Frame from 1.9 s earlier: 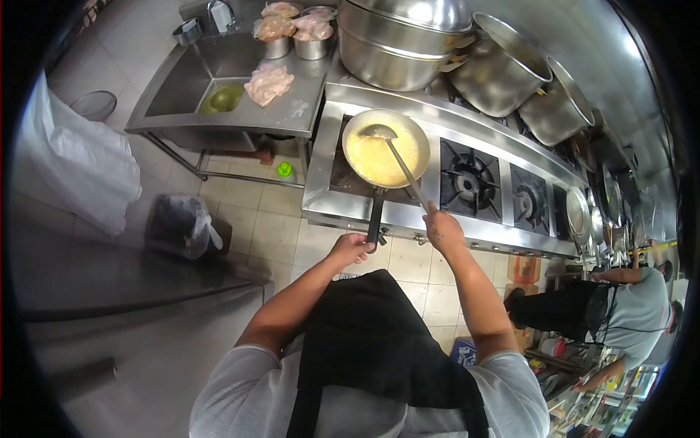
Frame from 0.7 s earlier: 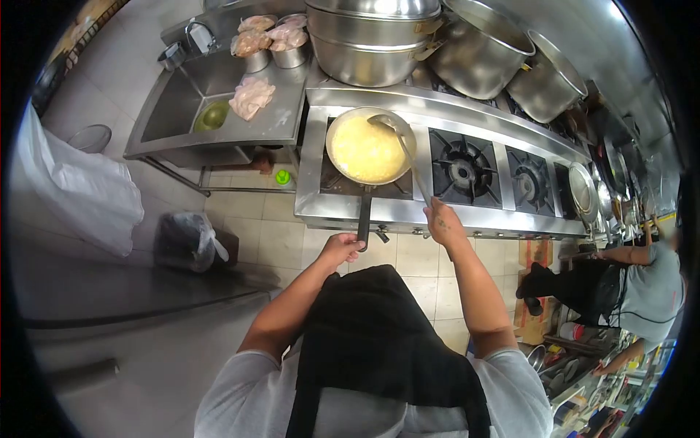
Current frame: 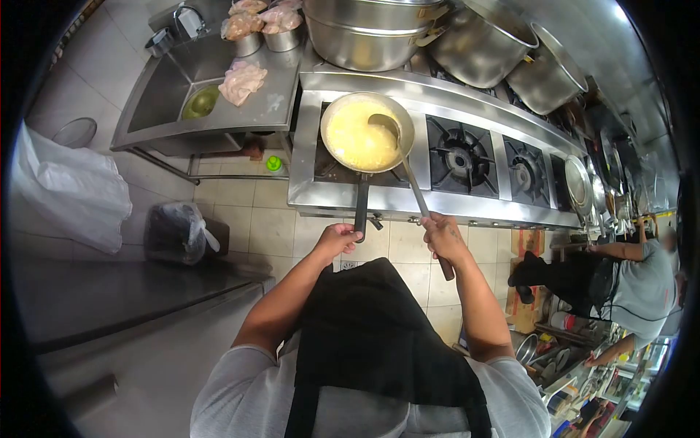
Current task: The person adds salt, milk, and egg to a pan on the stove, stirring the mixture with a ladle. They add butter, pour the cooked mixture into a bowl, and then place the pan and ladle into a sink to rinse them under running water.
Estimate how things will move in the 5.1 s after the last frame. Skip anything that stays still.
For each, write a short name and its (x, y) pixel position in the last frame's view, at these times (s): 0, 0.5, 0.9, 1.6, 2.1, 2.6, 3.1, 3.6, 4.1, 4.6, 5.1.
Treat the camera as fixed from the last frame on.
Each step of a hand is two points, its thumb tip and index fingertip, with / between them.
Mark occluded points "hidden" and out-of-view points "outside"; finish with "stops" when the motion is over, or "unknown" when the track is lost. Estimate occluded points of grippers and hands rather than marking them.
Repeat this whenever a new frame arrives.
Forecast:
long metal ladle: (413, 184) (393, 185) (412, 170) (399, 152) (399, 172) (404, 190) (408, 164) (397, 188) (394, 185) (428, 163) (414, 162)
left hand: (361, 232)/(359, 230) (360, 231)/(359, 230) (333, 228)/(333, 231) (281, 275)/(283, 277) (285, 274)/(286, 276) (285, 272)/(286, 275) (282, 272)/(284, 275) (284, 275)/(284, 276) (285, 266)/(284, 269) (341, 208)/(344, 213) (366, 201)/(370, 209)
right hand: (424, 217)/(422, 222) (408, 226)/(409, 234) (422, 224)/(426, 212) (416, 195)/(422, 185) (422, 213)/(426, 206) (425, 230)/(424, 232) (419, 203)/(424, 199) (412, 222)/(412, 227) (417, 213)/(405, 212) (438, 218)/(436, 210) (424, 215)/(423, 208)

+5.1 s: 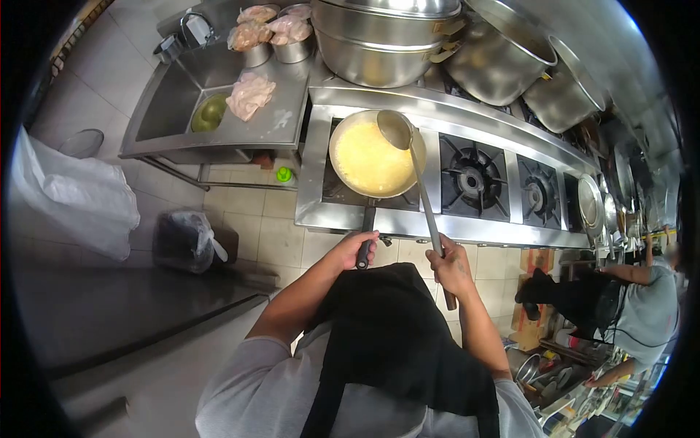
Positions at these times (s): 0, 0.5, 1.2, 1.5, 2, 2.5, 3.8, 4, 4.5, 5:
long metal ladle: (423, 194) (381, 201) (391, 200) (404, 196) (428, 196) (428, 199) (403, 209) (395, 214) (404, 199) (391, 214)
left hand: (373, 228)/(376, 236) (335, 231)/(339, 234) (296, 276)/(294, 283) (296, 291)/(294, 298) (304, 302)/(301, 307) (302, 301)/(299, 306) (290, 292)/(287, 295) stops
right hand: (430, 251)/(430, 241) (391, 251)/(389, 240) (408, 238)/(403, 235) (427, 234)/(418, 227) (446, 237)/(438, 228) (443, 246)/(437, 236) (414, 255)/(413, 250) (409, 255)/(406, 249) (413, 247)/(411, 240) (403, 259)/(400, 251)

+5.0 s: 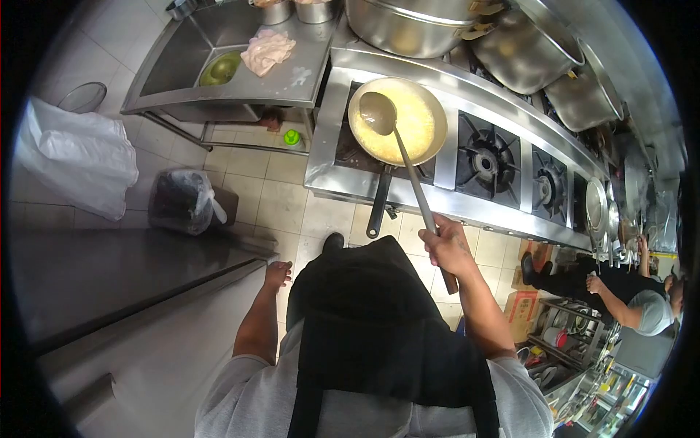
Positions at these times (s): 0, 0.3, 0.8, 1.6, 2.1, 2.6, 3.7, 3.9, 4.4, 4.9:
long metal ladle: (415, 182) (414, 180) (420, 174) (413, 181) (414, 181) (429, 177) (162, 203) (159, 211) (213, 189) (440, 170)
left hand: (291, 261)/(288, 264) (290, 261)/(287, 264) (291, 262)/(288, 265) (291, 263)/(289, 265) (292, 262)/(289, 266) (292, 264)/(289, 268) (262, 308)/(266, 312) (268, 316)/(271, 320) (272, 302)/(275, 305) (283, 267)/(284, 269)
right hand: (423, 230)/(420, 221) (425, 226)/(423, 224) (436, 222)/(429, 216) (421, 227)/(418, 221) (424, 225)/(421, 221) (443, 223)/(438, 217) (199, 216)/(200, 206) (194, 221)/(190, 211) (235, 212)/(230, 214) (446, 228)/(442, 213)

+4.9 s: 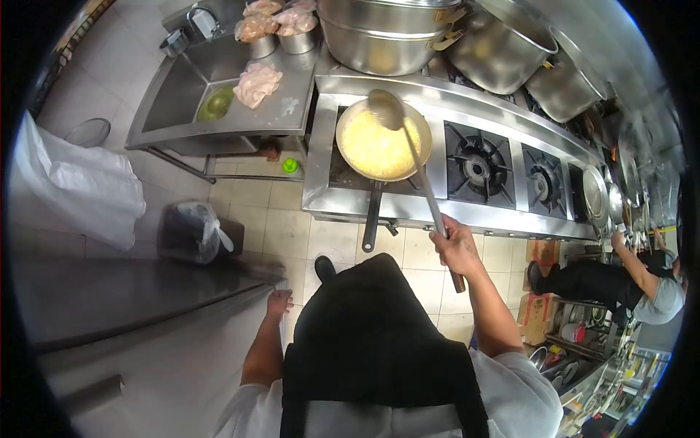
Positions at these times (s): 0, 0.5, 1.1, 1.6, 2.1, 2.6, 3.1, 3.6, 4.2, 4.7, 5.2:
long metal ladle: (422, 178) (417, 191) (424, 188) (421, 195) (411, 173) (397, 170) (423, 174) (415, 192) (440, 170) (449, 174) (418, 166)
left hand: (288, 288)/(290, 291) (295, 297)/(295, 301) (302, 287)/(301, 292) (298, 292)/(296, 295) (294, 289)/(293, 293) (290, 293)/(289, 297) (290, 291)/(290, 294) (294, 290)/(293, 293) (373, 237)/(377, 243) (383, 222)/(391, 222) (390, 228)/(386, 228)
right hand: (433, 232)/(429, 219) (421, 228)/(421, 227) (434, 236)/(431, 223) (427, 236)/(429, 236) (418, 216)/(418, 216) (402, 203)/(404, 203) (430, 219)/(430, 215) (437, 232)/(431, 230) (451, 228)/(452, 212) (460, 230)/(461, 215) (437, 215)/(440, 197)

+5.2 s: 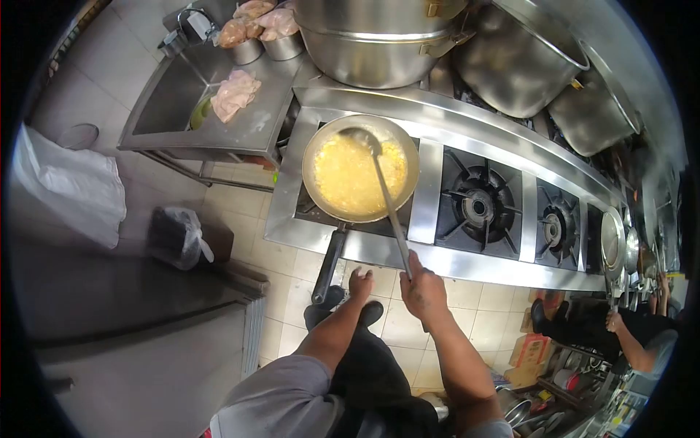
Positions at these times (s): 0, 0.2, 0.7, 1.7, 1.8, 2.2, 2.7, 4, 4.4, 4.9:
frying pan with black handle: (360, 170) (360, 170) (360, 170) (456, 363) (452, 398) outside outside outside stops
long metal ladle: (390, 208) (385, 231) (391, 258) outside outside outside hidden outside stops
left hand: (367, 267)/(363, 265) (337, 268)/(362, 281) (343, 272)/(334, 270) (330, 399)/(336, 394) (334, 425)/(341, 421) outside outside outside stops
right hand: (405, 274)/(415, 250) (406, 298)/(413, 274) (386, 340)/(405, 318) outside outside outside outside outside stops

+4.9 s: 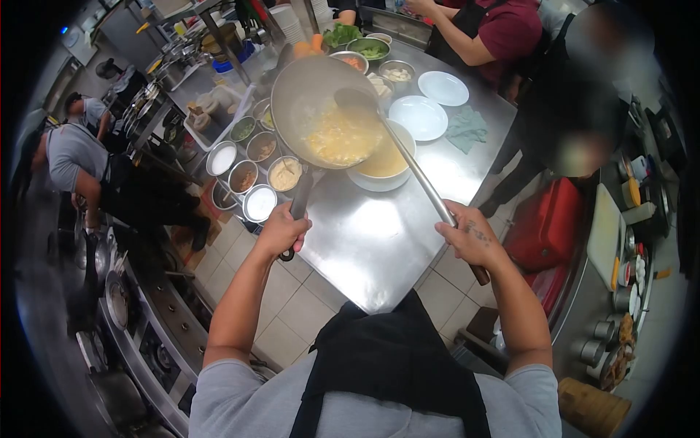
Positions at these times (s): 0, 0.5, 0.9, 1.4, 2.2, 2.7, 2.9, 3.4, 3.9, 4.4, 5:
frying pan with black handle: (326, 114) (331, 112) (336, 109) (348, 107) (364, 103) (361, 105) (362, 104) (361, 99) (265, 131) outside outside
long metal ladle: (415, 169) (418, 171) (421, 173) (430, 183) (432, 182) (435, 185) (432, 181) (451, 180) (402, 147) outside outside
left hand: (309, 222)/(303, 218) (308, 219)/(303, 216) (306, 216)/(301, 214) (306, 213)/(303, 210) (297, 216)/(291, 203) (295, 213)/(285, 208) (294, 211)/(283, 206) (314, 222)/(302, 221) (358, 245)/(350, 246) outside outside
right hand: (442, 223)/(441, 219) (449, 227)/(449, 222) (454, 231)/(452, 227) (461, 242)/(460, 232) (469, 249)/(469, 221) (494, 250)/(488, 225) (490, 247)/(484, 222) (489, 240)/(487, 214) (466, 232)/(446, 205) outside/(264, 427) outside

